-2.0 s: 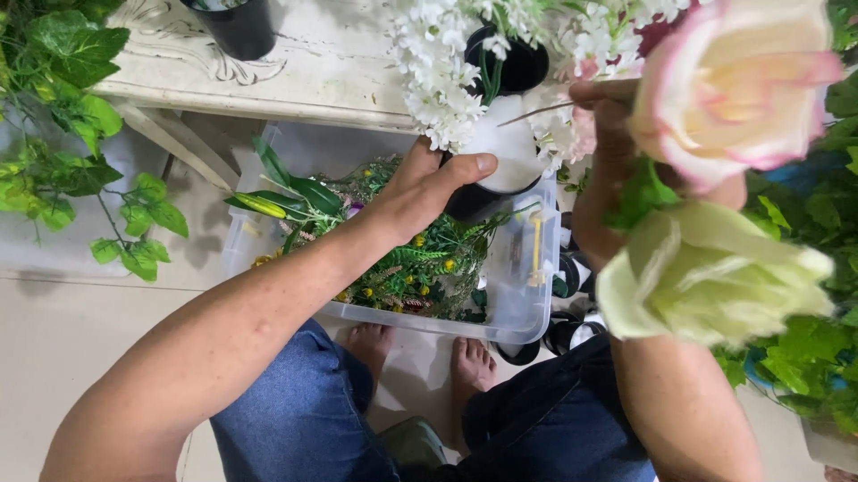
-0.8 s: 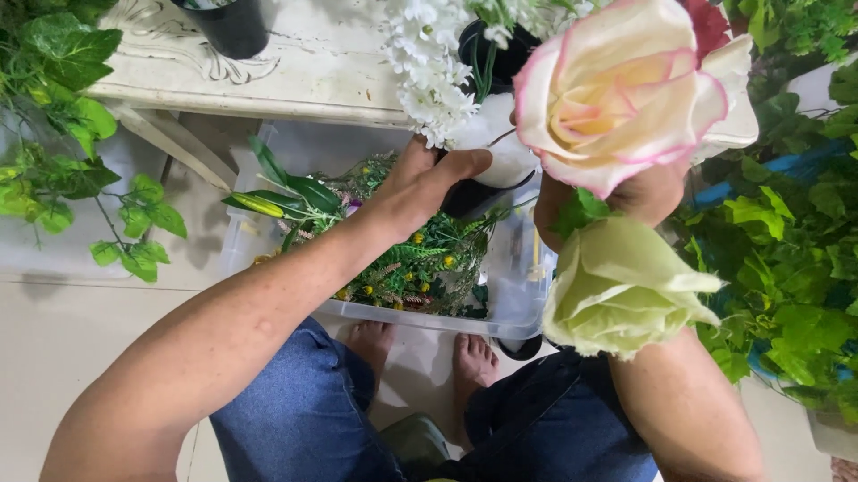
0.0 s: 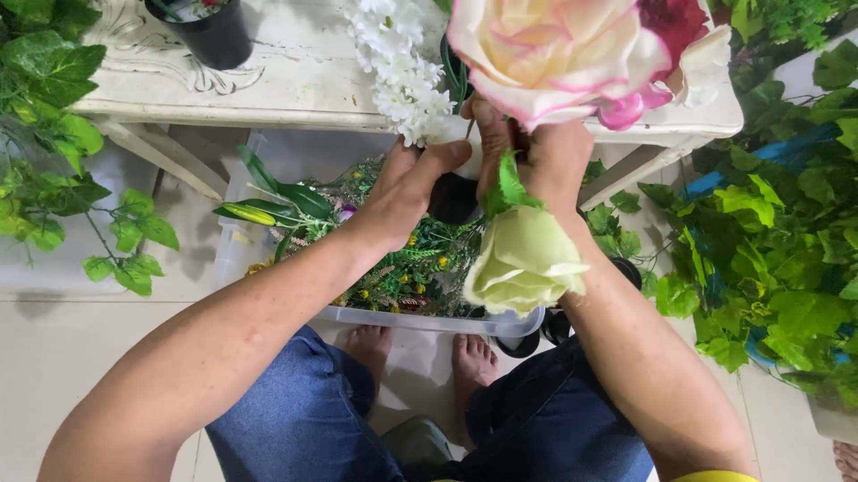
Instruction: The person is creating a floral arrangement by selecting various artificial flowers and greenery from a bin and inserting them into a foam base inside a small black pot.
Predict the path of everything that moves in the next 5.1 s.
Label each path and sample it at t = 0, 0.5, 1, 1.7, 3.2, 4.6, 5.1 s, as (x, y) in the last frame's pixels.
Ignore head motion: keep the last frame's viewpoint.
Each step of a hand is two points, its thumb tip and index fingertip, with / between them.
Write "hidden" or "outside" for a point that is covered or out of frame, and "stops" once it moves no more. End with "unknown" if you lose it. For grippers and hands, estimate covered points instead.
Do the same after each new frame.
small black pot with foam and white flowers: (456, 181) (455, 182) (447, 182) (463, 187) (446, 164) (418, 157) (434, 176)
cream rose with pink edges: (556, 47) (534, 24) (501, 28) (539, 19) (377, 32) (329, 35) (412, 48)
pale green rose: (526, 261) (526, 217) (508, 203) (567, 183) (661, 22) (405, 225) hidden
left hand: (465, 149)/(482, 139) (467, 132)/(495, 154) (459, 136)/(467, 169) (457, 144)/(487, 163) (442, 129)/(445, 101) (429, 93)/(381, 88) (452, 131)/(431, 121)
right hand: (478, 98)/(481, 97) (477, 85)/(486, 95) (463, 96)/(480, 95) (480, 90)/(501, 91) (614, 111)/(593, 95) (442, 247)/(434, 216) (440, 147)/(466, 95)

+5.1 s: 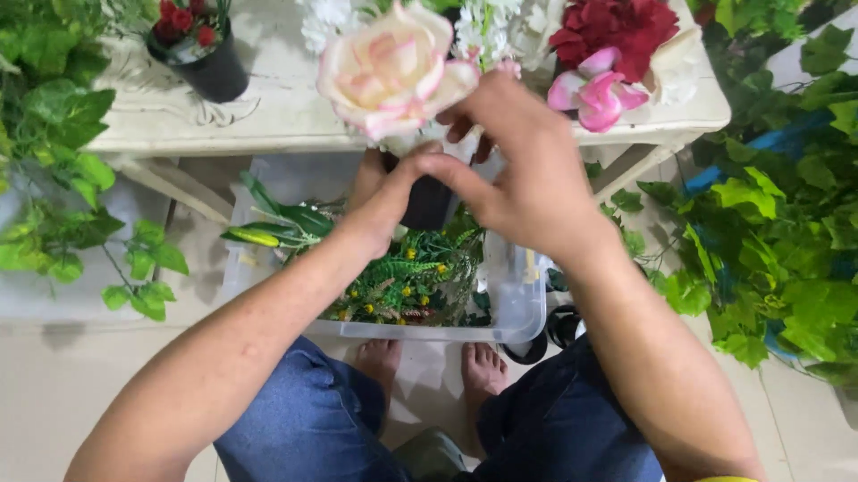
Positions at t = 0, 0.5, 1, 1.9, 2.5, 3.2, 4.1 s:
small black pot with foam and white flowers: (424, 190) (444, 210) (442, 217) (439, 214) (442, 217) (442, 218) (436, 210)
cream rose with pink edges: (394, 74) (461, 46) (446, 83) (449, 107) (415, 118) (438, 138) (421, 143)
left hand: (435, 147)/(420, 139) (457, 177)/(467, 142) (449, 180)/(454, 146) (444, 179)/(451, 134) (447, 191)/(460, 153) (457, 195)/(451, 159) (445, 184)/(442, 136)
right hand: (416, 163)/(438, 115) (457, 132)/(470, 139) (455, 150)/(466, 160) (461, 143)/(466, 165) (437, 156)/(452, 144) (440, 166)/(440, 135) (442, 170)/(447, 103)

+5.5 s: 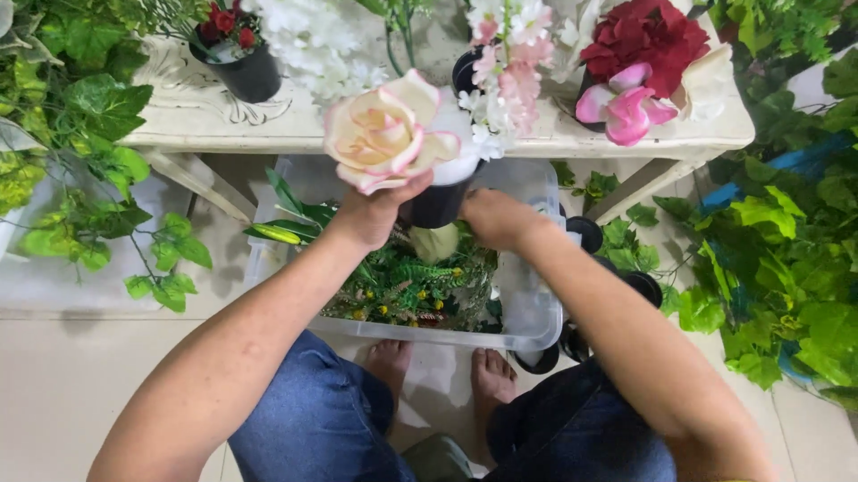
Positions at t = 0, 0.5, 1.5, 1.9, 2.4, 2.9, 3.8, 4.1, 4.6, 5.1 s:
small black pot with foam and white flowers: (440, 185) (459, 205) (476, 224) (482, 192) (487, 192) (483, 189) (461, 187) (456, 191) (463, 191) (453, 192)
cream rose with pink edges: (386, 134) (423, 152) (508, 127) (710, 78) (708, 94) (632, 105) (614, 138) (558, 140) (560, 145) (522, 129)
pale green rose: (433, 242) (617, 231) (591, 208) (757, 201) (721, 237) (642, 247) (526, 259) (513, 260) (535, 267) (525, 264)
left hand: (437, 172)/(405, 119) (460, 196)/(459, 144) (498, 194)/(499, 155) (480, 207)/(486, 152) (485, 205)/(475, 142) (503, 201)/(498, 146) (498, 199)/(497, 183) (491, 202)/(482, 210) (495, 201)/(489, 201) (506, 189)/(500, 140)
right hand: (474, 232)/(463, 226) (517, 174)/(519, 167) (499, 195)/(503, 175) (596, 108)/(562, 126) (580, 106)/(558, 105) (544, 119)/(539, 116) (544, 220)/(547, 215) (546, 227)/(550, 224) stops

